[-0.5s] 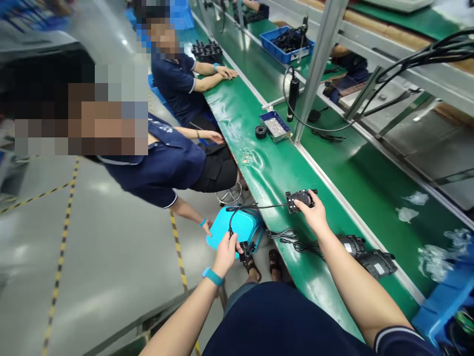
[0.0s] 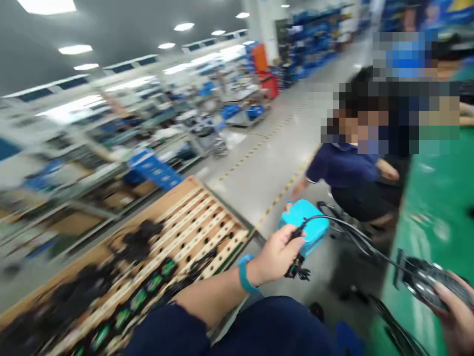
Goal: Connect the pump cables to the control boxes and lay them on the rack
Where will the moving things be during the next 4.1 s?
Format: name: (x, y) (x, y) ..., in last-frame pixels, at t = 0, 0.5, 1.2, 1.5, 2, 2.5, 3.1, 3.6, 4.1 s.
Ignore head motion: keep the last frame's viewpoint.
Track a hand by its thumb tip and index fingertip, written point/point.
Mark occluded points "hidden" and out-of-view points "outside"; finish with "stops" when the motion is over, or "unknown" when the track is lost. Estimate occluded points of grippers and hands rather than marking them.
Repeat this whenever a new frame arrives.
black pump with cable: hidden hidden (136, 236) (134, 237) (132, 237) (128, 239) (99, 239) stops
black control box with green circuit board: (259, 269) (159, 262) (169, 261) (162, 263) (148, 269) (150, 269) (172, 273) (164, 256) (173, 253)

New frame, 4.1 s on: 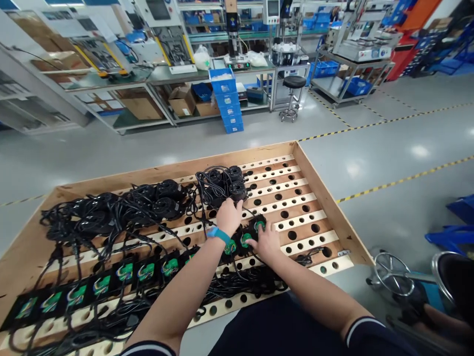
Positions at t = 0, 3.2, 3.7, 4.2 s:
left hand: (243, 203)/(240, 205) outside outside outside

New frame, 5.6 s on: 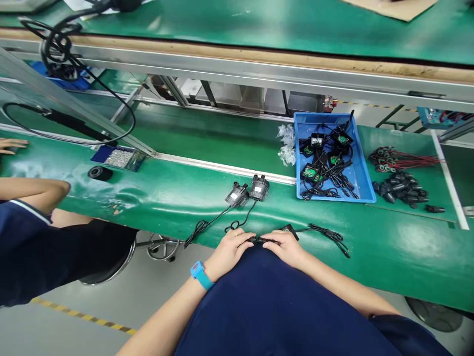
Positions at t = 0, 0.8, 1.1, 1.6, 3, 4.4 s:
black control box with green circuit board: (289, 233) (289, 234) (287, 233) (283, 235) hidden (237, 252)
left hand: (252, 242)/(256, 236) (260, 246)/(262, 246) (262, 245)/(261, 247) (258, 246)/(252, 248) (254, 244)/(249, 248) (241, 246)/(240, 247)
right hand: (263, 244)/(258, 240) (267, 246)/(263, 243) (261, 247)/(264, 247) (254, 243)/(264, 250) (252, 243)/(261, 254) unknown

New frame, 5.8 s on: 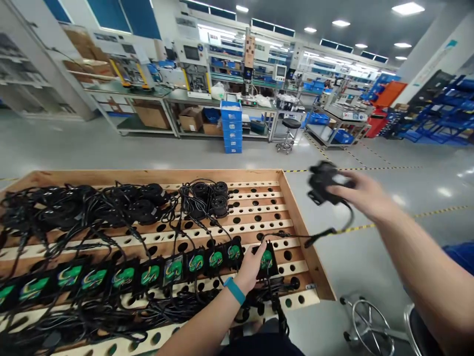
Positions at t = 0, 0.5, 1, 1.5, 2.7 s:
black control box with green circuit board: (265, 260) (262, 256) (264, 256) (264, 256) (258, 254)
left hand: (267, 241)/(265, 247) (257, 254)/(254, 243) (272, 265)/(258, 245) (273, 272)/(265, 243) (263, 263)/(259, 241)

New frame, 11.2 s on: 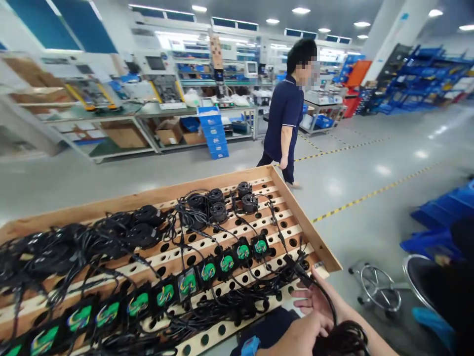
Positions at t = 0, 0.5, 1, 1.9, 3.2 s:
black control box with green circuit board: (302, 274) (301, 238) (265, 251) (275, 261) (275, 240)
left hand: outside/(332, 338) outside/(332, 338) (307, 295)/(303, 291) (268, 218)/(267, 214) (277, 251)/(275, 230)
right hand: (306, 267)/(300, 284) (301, 236)/(298, 238) (259, 241)/(258, 245) (277, 254)/(273, 257) (279, 237)/(278, 236)

